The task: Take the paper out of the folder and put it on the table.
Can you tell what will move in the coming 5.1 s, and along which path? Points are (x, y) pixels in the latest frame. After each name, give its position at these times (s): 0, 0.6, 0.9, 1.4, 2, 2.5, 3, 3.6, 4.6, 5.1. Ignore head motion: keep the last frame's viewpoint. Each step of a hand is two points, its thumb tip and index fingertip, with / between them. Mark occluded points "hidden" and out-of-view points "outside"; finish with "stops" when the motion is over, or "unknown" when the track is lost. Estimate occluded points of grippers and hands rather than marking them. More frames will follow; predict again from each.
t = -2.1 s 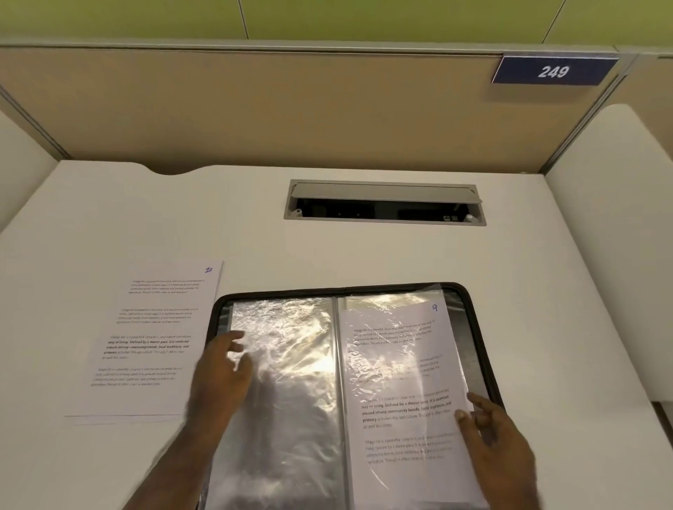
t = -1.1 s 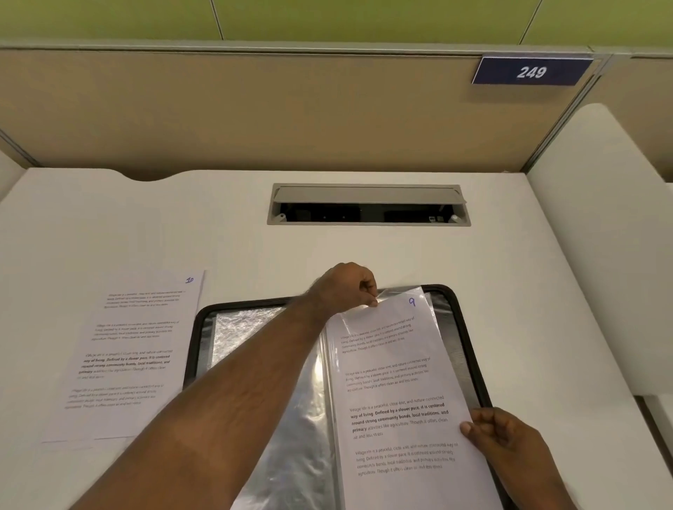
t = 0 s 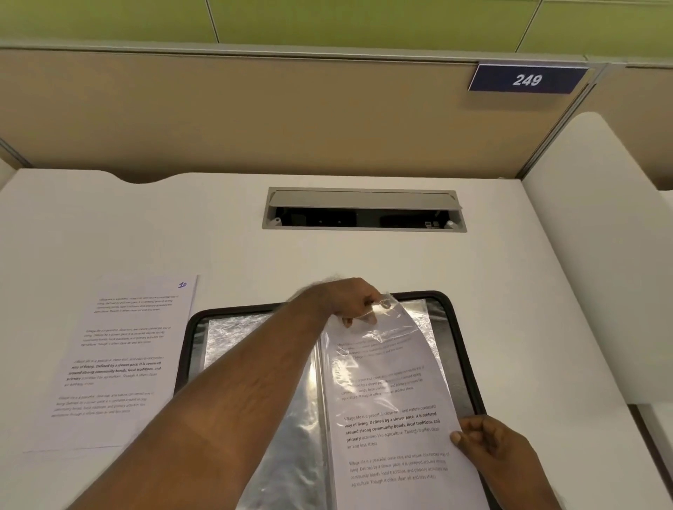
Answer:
printed sheet marked 9: (395, 404) (394, 399) (385, 343) (339, 235) (75, 248) (99, 349) (112, 357) stops
clear plastic sleeve: (395, 400) (398, 400) (396, 399) (396, 400) (388, 409) (380, 401) (374, 393) (319, 402) (210, 458) (157, 471)
left hand: (366, 315)/(377, 312) (382, 305)/(380, 303) (370, 258)/(367, 259) (281, 165)/(282, 165) (14, 149)/(5, 149) (106, 251)/(110, 250) (145, 269)/(154, 257) (269, 358)/(273, 351) (311, 402)/(307, 384) (235, 390)/(238, 398)
right hand: (451, 442)/(454, 436) (449, 451)/(455, 442) (454, 457)/(457, 442) (455, 456)/(455, 442) (453, 456)/(453, 431) (451, 458)/(453, 441) (448, 453)/(449, 439) (376, 424)/(371, 417) (279, 480)/(283, 472) (366, 441)/(377, 396)

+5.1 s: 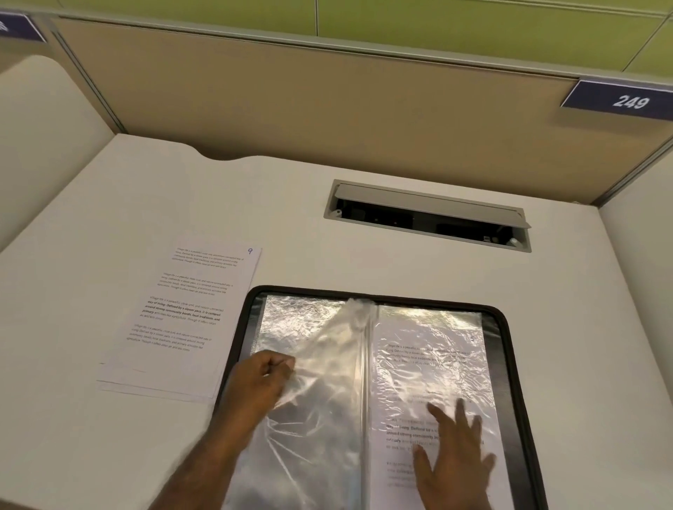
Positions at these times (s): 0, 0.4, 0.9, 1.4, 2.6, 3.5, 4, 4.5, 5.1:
printed sheet marked 6: (435, 405) (435, 405) (439, 415) (445, 414) (445, 423) (446, 424) (442, 342) (421, 223) (432, 264)
clear plastic sleeve: (313, 400) (306, 398) (312, 418) stops
clear plastic sleeve: (435, 400) (435, 400) (439, 408) (447, 407) (449, 418) (452, 422) (452, 419) (447, 419) (463, 440)
left hand: (292, 362)/(294, 371) (250, 367)/(250, 376) (315, 339)/(324, 333) (424, 308)/(438, 292) (417, 310)/(415, 315) (433, 314)/(432, 320) (429, 254)/(426, 257) (392, 148)/(390, 147) (435, 168)/(442, 164)
right hand: (408, 438)/(423, 398) (405, 461)/(467, 426) (484, 431)/(494, 417) (493, 447)/(499, 438) (496, 440)/(502, 431) (490, 441)/(499, 432) (498, 454)/(501, 439) (494, 445)/(498, 432) (464, 338)/(494, 300)

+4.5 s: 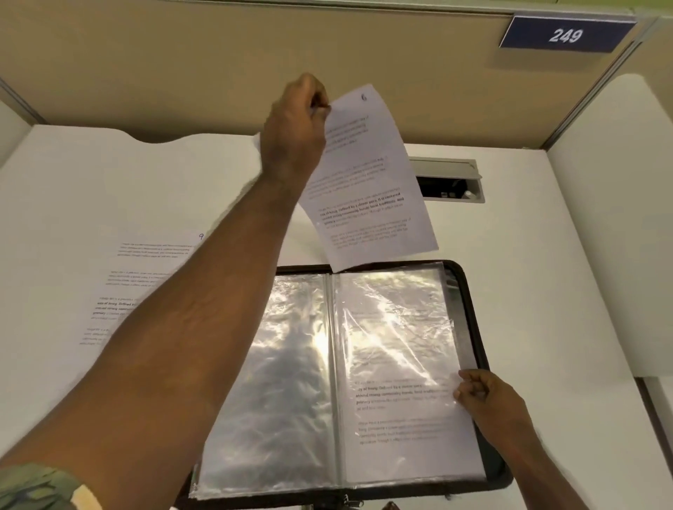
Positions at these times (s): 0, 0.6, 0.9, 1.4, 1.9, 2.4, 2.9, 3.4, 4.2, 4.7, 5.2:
printed sheet marked 6: (357, 184) (359, 223) (334, 274) (309, 309) (134, 283) (121, 309) (127, 307) stops
clear plastic sleeve: (406, 372) (397, 390) (397, 390) (397, 390) (397, 390) (397, 390) (372, 372) (278, 376) (278, 392) stops
left hand: (320, 107)/(319, 106) (355, 121)/(361, 116) (311, 167)/(302, 136) (251, 348)/(260, 340) (82, 336)/(83, 323) (53, 353)/(65, 339) (127, 312)/(128, 297) (304, 336)/(304, 323) (224, 325)/(201, 299) (356, 270)/(369, 239) (376, 270)/(383, 267)
right hand: (455, 388)/(460, 376) (415, 294)/(442, 253) (396, 320)/(393, 304) (370, 350)/(371, 331) (387, 360)/(382, 345) (407, 422)/(433, 382) (406, 415)/(442, 370) (348, 410)/(352, 365) (416, 396)/(462, 358) (448, 389)/(451, 377) (452, 388)/(454, 377)

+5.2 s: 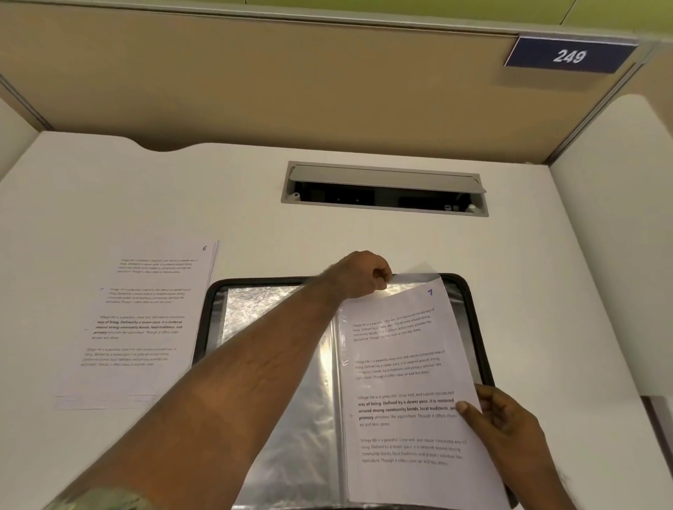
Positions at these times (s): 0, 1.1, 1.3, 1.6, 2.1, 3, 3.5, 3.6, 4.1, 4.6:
printed sheet marked 7: (412, 389) (412, 390) (412, 390) (410, 392) (400, 305) (385, 221) (375, 308) (367, 315) (301, 312) (148, 310)
clear plastic sleeve: (412, 383) (412, 384) (412, 384) (411, 386) (411, 396) (406, 428) stops
left hand: (381, 283)/(388, 280) (366, 293)/(381, 289) (373, 295)/(403, 287) (383, 298)/(391, 297) (378, 222)/(376, 226) (373, 118)/(375, 113) (303, 275)/(279, 253) (301, 322)/(283, 310) (230, 362)/(235, 348) (61, 366)/(64, 349)
right hand: (459, 406)/(460, 394) (455, 404)/(457, 393) (455, 407)/(456, 394) (454, 412)/(456, 397) (457, 427)/(463, 404) (429, 315)/(451, 277) (404, 371)/(409, 356) (397, 380)/(403, 363) (375, 389)/(369, 369) (409, 410)/(405, 379)

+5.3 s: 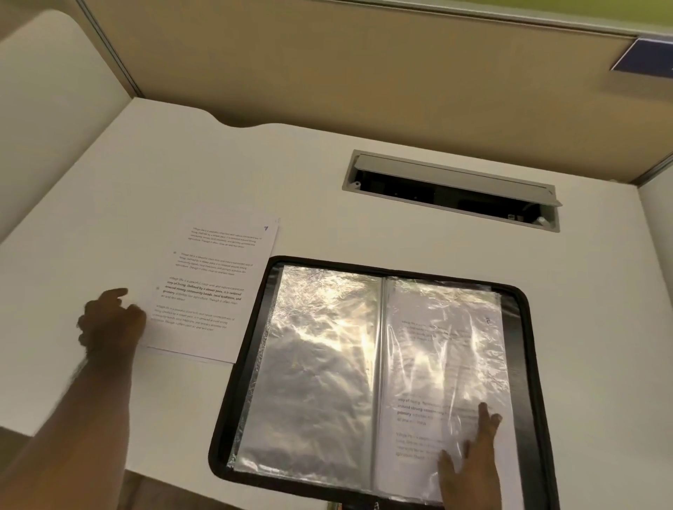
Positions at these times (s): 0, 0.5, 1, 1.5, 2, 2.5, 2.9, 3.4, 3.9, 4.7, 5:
printed sheet marked 2: (447, 394) (447, 394) (447, 394) (447, 394) (452, 397) (454, 398) (458, 399) stops
clear plastic sleeve: (446, 387) (411, 383) (349, 380) (337, 373) (346, 376) (331, 374) (363, 388) stops
left hand: (127, 312)/(128, 294) (374, 339)/(368, 327) (311, 345)/(319, 341) (270, 302)/(276, 287) (345, 364)/(341, 346) (291, 343)/(278, 345) (426, 292)/(441, 255) (441, 284)/(444, 279) (432, 288)/(435, 279) (435, 278)/(435, 285) (431, 298)/(442, 289)
right hand: (439, 458)/(479, 402) (380, 434)/(377, 377) (412, 421)/(411, 382) (436, 457)/(496, 414) (499, 423)/(520, 405) (498, 420)/(507, 416) (504, 431)/(505, 418) (508, 428)/(509, 415) (510, 423)/(513, 412) (504, 419)/(503, 407) (501, 420)/(501, 408)

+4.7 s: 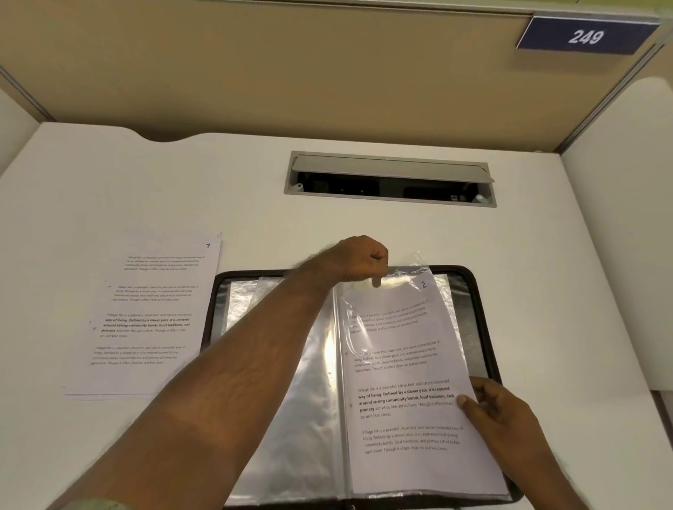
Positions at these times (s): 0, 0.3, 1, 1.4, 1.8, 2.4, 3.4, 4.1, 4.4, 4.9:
printed sheet marked 2: (412, 381) (413, 385) (407, 374) (403, 288) (375, 186) (378, 226) (218, 287) (131, 325) (142, 316) (142, 316)
clear plastic sleeve: (412, 374) (413, 379) (412, 378) (415, 380) (408, 378) (408, 378) (408, 378) (408, 378) (404, 375) (356, 391)
left hand: (379, 272)/(380, 279) (379, 292)/(390, 280) (400, 280)/(399, 277) (384, 196)/(381, 198) (351, 100)/(354, 102) (373, 104)/(379, 77) (184, 368)/(180, 363) (101, 396)/(97, 392) (99, 381)/(85, 405) (337, 358)/(321, 334)
right hand: (459, 398)/(456, 387) (456, 400)/(455, 389) (455, 417)/(456, 399) (470, 417)/(470, 393) (474, 383)/(487, 364) (431, 282)/(427, 267) (322, 339)/(320, 323) (396, 443)/(420, 392) (403, 437)/(434, 378) (321, 457)/(303, 415)

